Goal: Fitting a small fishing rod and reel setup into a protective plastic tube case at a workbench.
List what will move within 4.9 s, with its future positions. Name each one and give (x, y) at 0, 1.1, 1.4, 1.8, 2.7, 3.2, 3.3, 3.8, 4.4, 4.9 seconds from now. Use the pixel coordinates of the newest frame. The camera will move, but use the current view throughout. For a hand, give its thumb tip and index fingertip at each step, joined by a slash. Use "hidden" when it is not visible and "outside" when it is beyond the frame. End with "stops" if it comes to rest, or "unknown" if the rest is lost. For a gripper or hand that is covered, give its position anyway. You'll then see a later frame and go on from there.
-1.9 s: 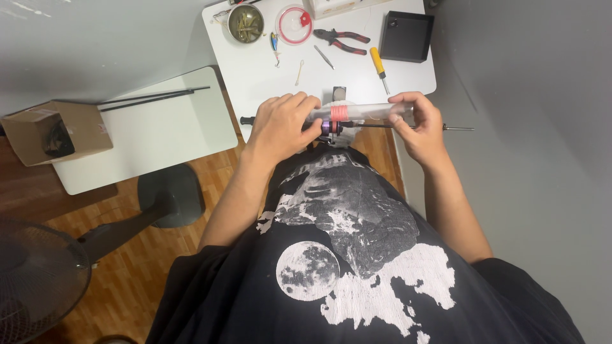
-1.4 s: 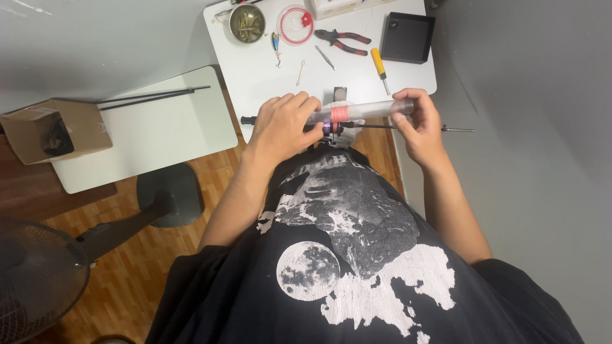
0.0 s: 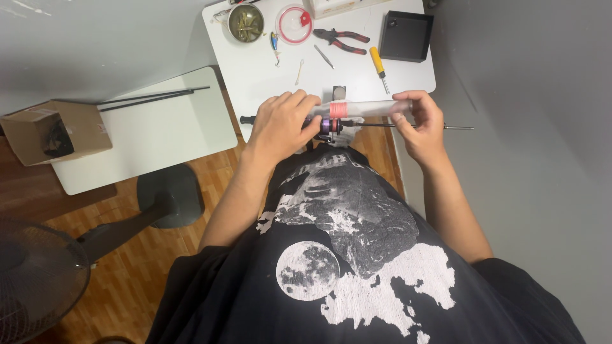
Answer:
clear plastic tube wound with pink line: (350, 110) (352, 112) (353, 112) (355, 111) (358, 118) (362, 120) (363, 121) (366, 117) (362, 114) (354, 117)
left hand: (319, 119)/(316, 106) (321, 122)/(314, 107) (320, 121)/(313, 103) (321, 120)/(317, 108) (321, 128)/(318, 112) (321, 130)/(319, 111) (324, 135)/(322, 109) (326, 139)/(328, 111) (334, 125)/(334, 108) (333, 129)/(325, 108)
right hand: (395, 115)/(398, 99) (394, 113)/(398, 97) (395, 113)/(395, 106) (395, 112)/(399, 95) (403, 111)/(404, 110) (406, 110)/(411, 111) (407, 108)/(415, 112) (416, 103)/(420, 109) (412, 107)/(408, 105) (382, 125)/(389, 108)

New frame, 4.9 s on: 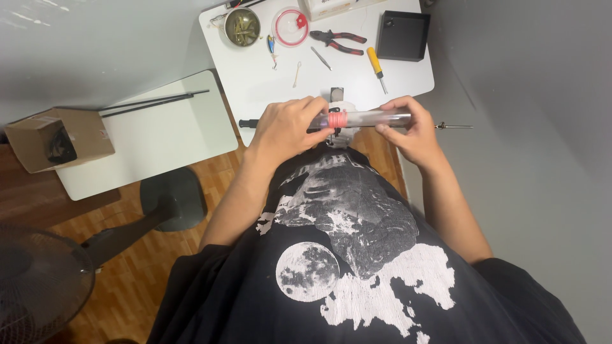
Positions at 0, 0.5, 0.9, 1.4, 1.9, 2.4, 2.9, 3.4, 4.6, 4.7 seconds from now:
right hand: (380, 126)/(386, 109) (386, 116)/(389, 104) (389, 107)/(388, 108) (365, 132)/(365, 107) (356, 137)/(365, 107) (360, 129)/(365, 116) (357, 131)/(365, 118) (359, 133)/(368, 121) (356, 135)/(368, 120) (359, 130)/(370, 122)

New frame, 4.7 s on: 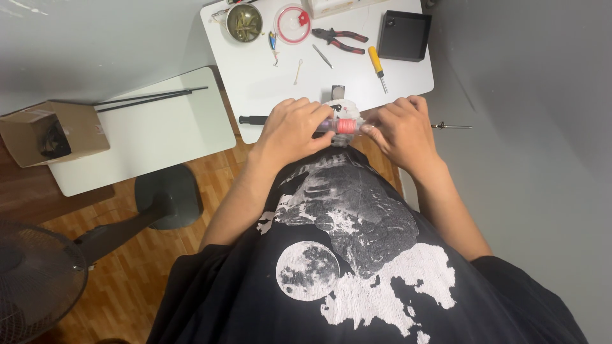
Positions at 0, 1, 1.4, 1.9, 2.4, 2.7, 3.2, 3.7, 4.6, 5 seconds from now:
right hand: (360, 128)/(371, 121) (357, 137)/(366, 120) (363, 140)/(371, 119) (360, 137)/(370, 117) (366, 128)/(375, 119) (363, 139)/(380, 119) (362, 140)/(379, 116) (364, 143)/(382, 117) (370, 129)/(387, 122) (368, 137)/(387, 120)

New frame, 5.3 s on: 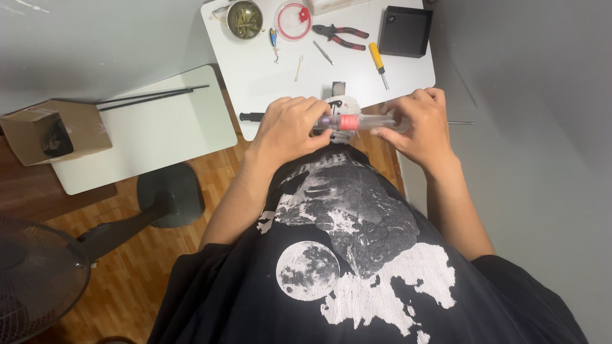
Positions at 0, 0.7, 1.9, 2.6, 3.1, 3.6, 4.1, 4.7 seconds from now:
clear plastic tube wound with pink line: (361, 121) (361, 118) (359, 112) stops
left hand: (329, 130)/(324, 117) (329, 127)/(325, 114) (326, 120)/(317, 108) (325, 120)/(316, 104) (324, 120)/(314, 107) stops
right hand: (371, 129)/(388, 116) (370, 132)/(391, 110) (374, 127)/(384, 103) (378, 124)/(397, 103) (380, 125)/(398, 98) (383, 119)/(399, 97) (392, 110)/(402, 104) (386, 114)/(406, 99)

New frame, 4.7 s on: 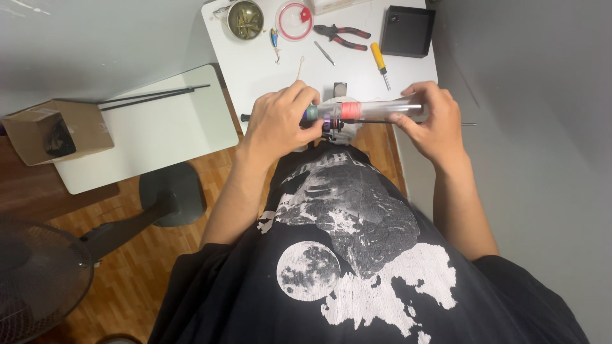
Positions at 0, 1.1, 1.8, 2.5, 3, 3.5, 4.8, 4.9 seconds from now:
right hand: (388, 116)/(408, 100) (405, 111)/(411, 96) (409, 107)/(408, 100) (409, 105)/(407, 104) (411, 102)/(412, 102) (411, 101)/(416, 82) (406, 111)/(417, 82) (408, 109)/(417, 81)

